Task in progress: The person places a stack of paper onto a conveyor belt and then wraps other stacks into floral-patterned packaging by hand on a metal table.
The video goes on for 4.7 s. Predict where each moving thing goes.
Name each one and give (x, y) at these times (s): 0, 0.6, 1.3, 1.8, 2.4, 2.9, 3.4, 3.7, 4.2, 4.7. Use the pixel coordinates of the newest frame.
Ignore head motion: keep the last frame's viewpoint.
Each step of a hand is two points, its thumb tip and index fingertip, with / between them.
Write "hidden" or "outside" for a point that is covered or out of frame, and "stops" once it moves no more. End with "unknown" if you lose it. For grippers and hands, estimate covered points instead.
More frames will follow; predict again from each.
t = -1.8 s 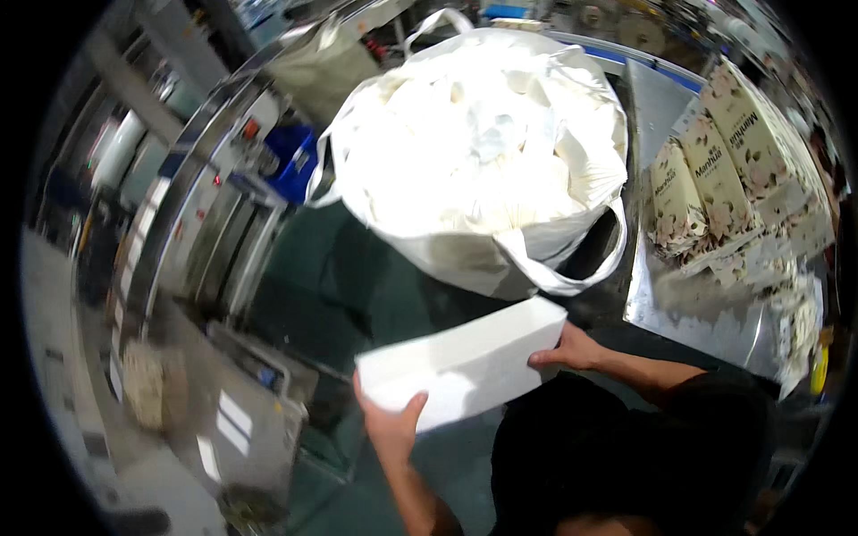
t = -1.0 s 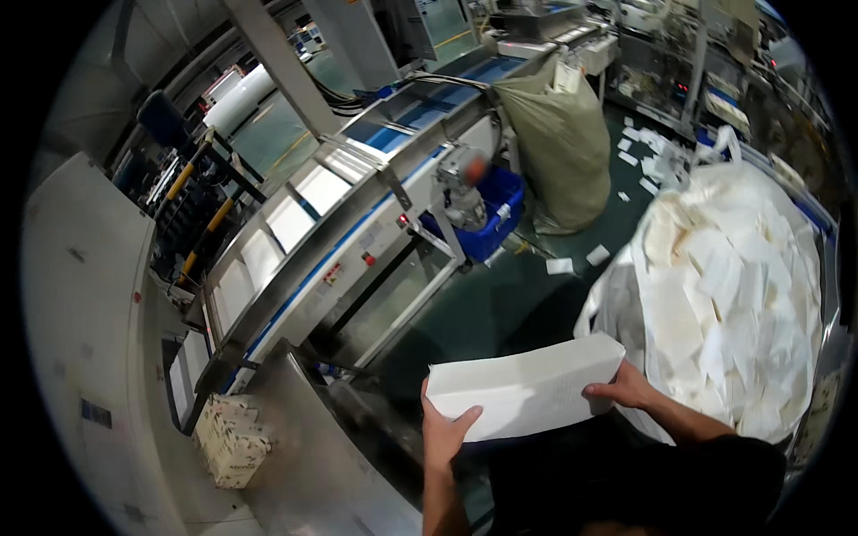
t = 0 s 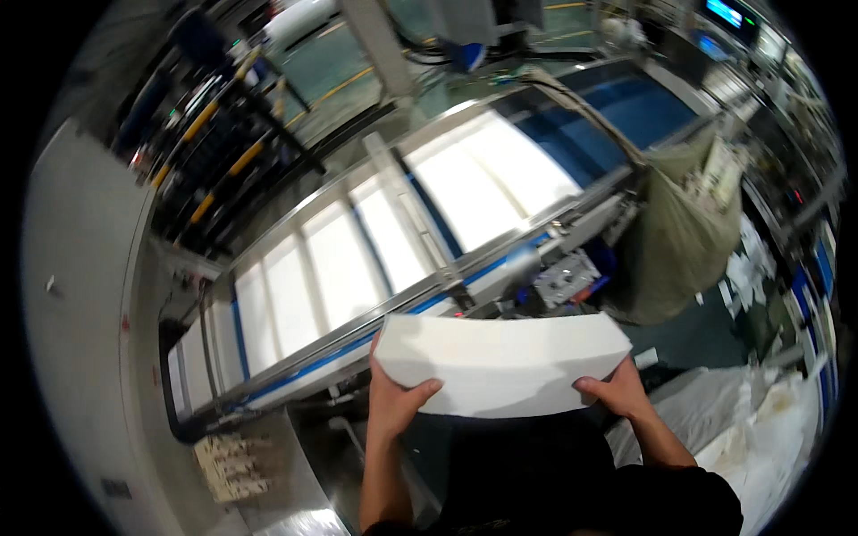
white paper stack: (501, 364) (318, 315) (306, 313) (280, 307) (252, 311) (234, 330) (263, 328) (272, 303) (292, 294) (317, 286)
left hand: (440, 386)/(390, 333) (276, 326)/(269, 299) (268, 313)/(272, 289) (248, 310)/(249, 291) (218, 300)/(219, 286) (210, 302)/(217, 288) (256, 298)/(263, 283) (263, 266)/(266, 254) (270, 295)/(289, 297) (279, 260)/(300, 255)
right hand: (575, 386)/(591, 342) (368, 344)/(405, 295) (343, 339)/(395, 300) (316, 322)/(355, 278) (274, 320)/(310, 302) (246, 338)/(269, 337) (271, 354)/(284, 369) (289, 342)/(299, 359) (277, 336)/(276, 306) (302, 318)/(307, 284)

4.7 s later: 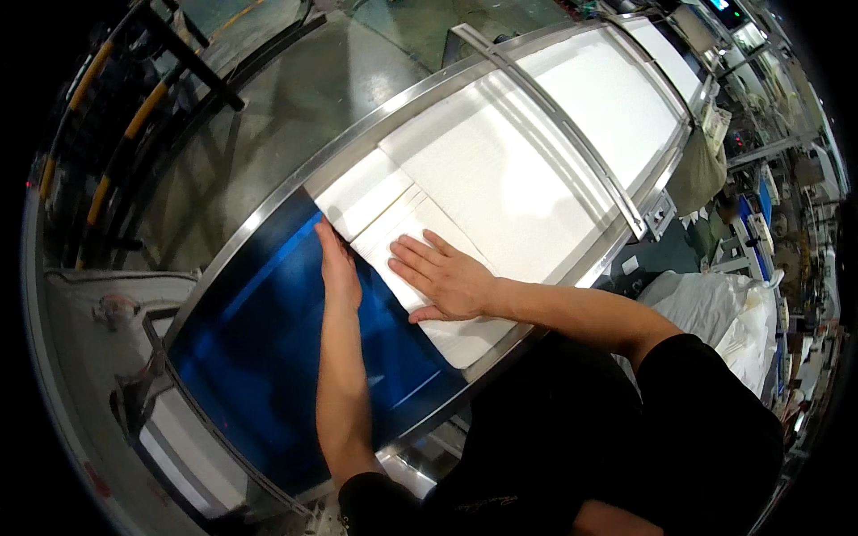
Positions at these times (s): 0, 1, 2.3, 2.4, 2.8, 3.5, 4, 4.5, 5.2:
floral tissue pack wrapper: hidden hidden hidden hidden hidden (748, 483) (751, 445) (762, 441) (714, 529)
left hand: (315, 226)/(333, 209) (657, 324)/(663, 286) (680, 510)/(682, 508) (682, 512)/(683, 510) (688, 503)/(690, 501) (721, 503)/(723, 501) (740, 451)/(742, 447) (775, 450)/(774, 446) (721, 513)/(724, 506)
right hand: (407, 314)/(391, 255) (625, 412)/(620, 403) (575, 512)/(573, 513) (594, 521)/(590, 520) outside (695, 513)/(696, 511) (690, 516)/(691, 516) (691, 515)/(692, 515) (718, 532)/(722, 524)

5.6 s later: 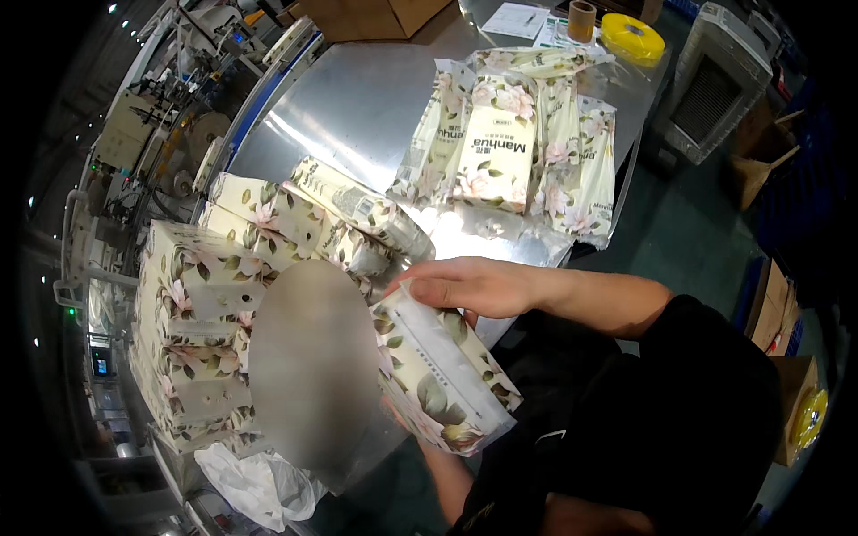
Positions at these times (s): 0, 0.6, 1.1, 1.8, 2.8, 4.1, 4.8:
floral tissue pack wrapper: (436, 373) (439, 332) (427, 356) (430, 347) (393, 373) (399, 352) (429, 352)
left hand: (400, 401)/(403, 374) (384, 414)/(377, 386) (408, 388)/(381, 378) (412, 378)/(390, 366) (381, 378)/(399, 362) (468, 347)/(433, 309) (418, 381)/(413, 326)
right hand: (415, 284)/(395, 294) (458, 306)/(424, 240) (497, 348)/(454, 310) (502, 345)/(455, 315) (449, 360)/(376, 283) (492, 326)/(462, 295) (431, 344)/(430, 329)

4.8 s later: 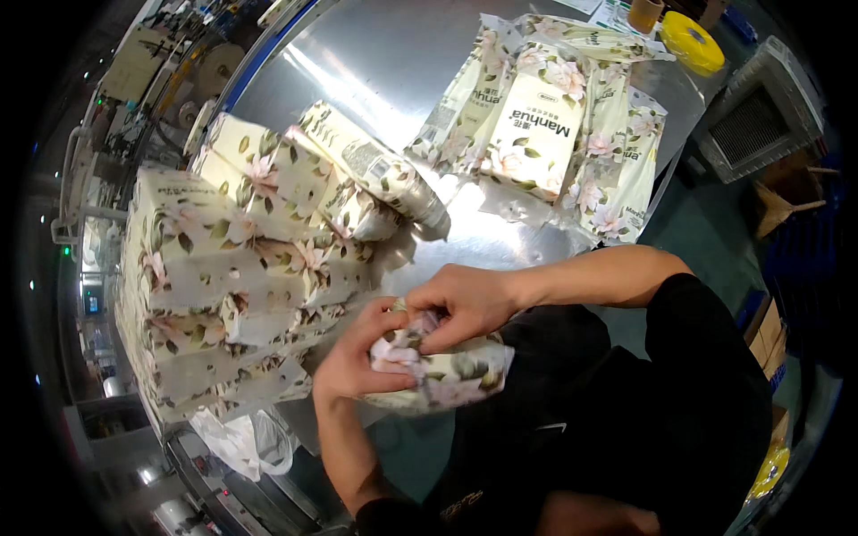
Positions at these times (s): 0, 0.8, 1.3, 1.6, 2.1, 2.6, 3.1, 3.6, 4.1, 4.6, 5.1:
floral tissue pack wrapper: (436, 364) (431, 405) (430, 406) (442, 404) (396, 383) (446, 325) (443, 307) (446, 296) (443, 299) (533, 282) (648, 186)
white paper stack: hidden (443, 364) (436, 361) (451, 365) (374, 347) hidden hidden hidden hidden (433, 286) (445, 291)
torn plastic wrapper strip: hidden (551, 324) (509, 377) (518, 372) (533, 132) hidden hidden hidden hidden hidden hidden
left hand: (417, 383)/(418, 322) (389, 412)/(397, 354) (387, 412)/(393, 358) (385, 414)/(390, 359) (353, 401)/(336, 358) (370, 335)/(365, 318) (393, 321)/(373, 326) (525, 329)/(493, 321) (552, 296)/(538, 287) (538, 282)/(512, 269) (555, 284)/(527, 274)
right hand: (437, 348)/(436, 328) (556, 328)/(555, 306) (512, 404)/(488, 383) (538, 388)/(554, 367) (524, 139)/(534, 126) (538, 352)/(533, 323) (551, 307)/(544, 303) (552, 281)/(543, 277) (544, 287)/(541, 282) (651, 282)/(651, 281) (723, 89)/(719, 94)

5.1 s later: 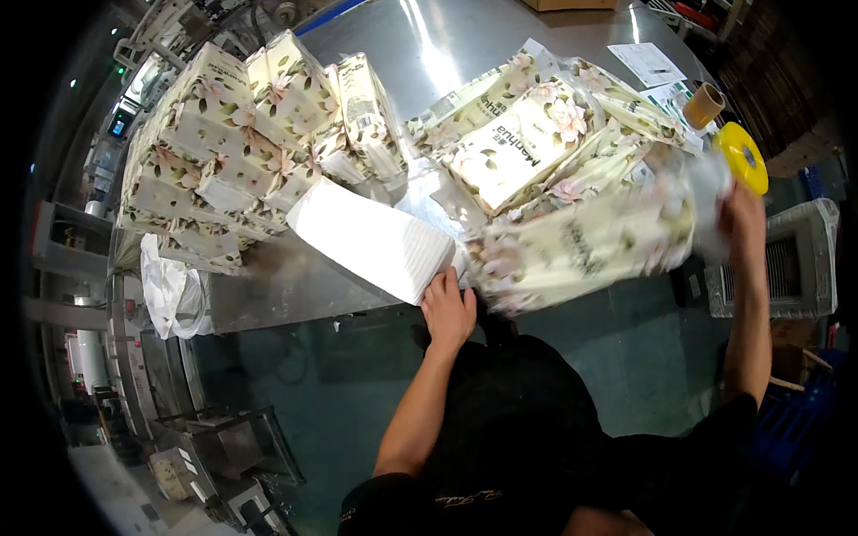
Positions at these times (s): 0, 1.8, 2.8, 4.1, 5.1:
floral tissue pack wrapper: (590, 244) (609, 162) stops
white paper stack: (373, 241) (362, 245) (370, 274) (173, 391) (126, 367)
left hand: (468, 292)/(450, 269) (310, 277)/(304, 257) (305, 299)/(301, 285) (179, 422)/(177, 432) (131, 385)/(130, 392)
right hand: (721, 187)/(717, 192) (404, 277)/(438, 234) (422, 284)/(446, 239) (180, 377)/(174, 351) (123, 352)/(121, 339)

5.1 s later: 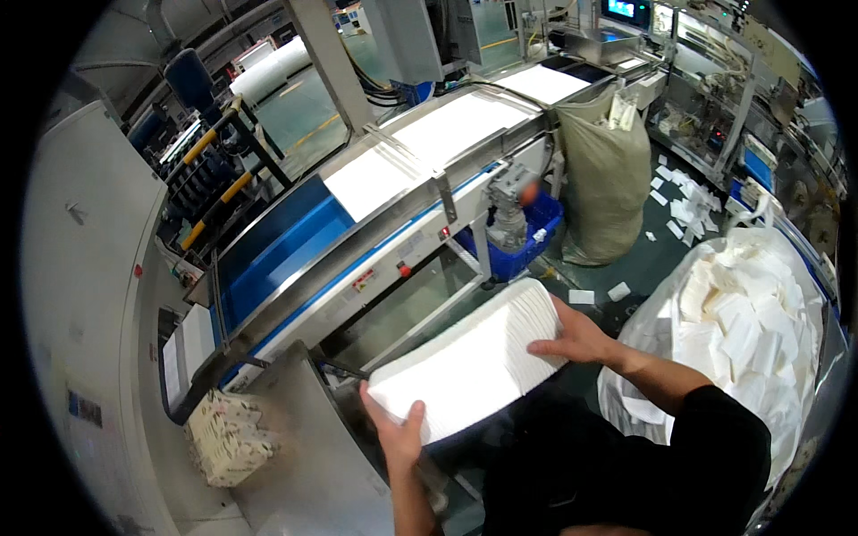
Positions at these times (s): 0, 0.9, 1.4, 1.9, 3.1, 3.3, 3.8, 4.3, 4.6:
white paper stack: (466, 362) (327, 246) (358, 179) (388, 192) hidden hidden hidden hidden hidden
left hand: (419, 406)/(368, 383) (302, 264)/(295, 280) (364, 230)/(372, 237) (343, 198)/(358, 207) (640, 451)/(643, 451) (692, 497)/(692, 498) unknown
right hand: (533, 350)/(536, 292) (331, 216)/(335, 211) (359, 177)/(365, 168) (355, 200)/(360, 178) (589, 463)/(598, 456) (597, 529)/(599, 529) outside unknown

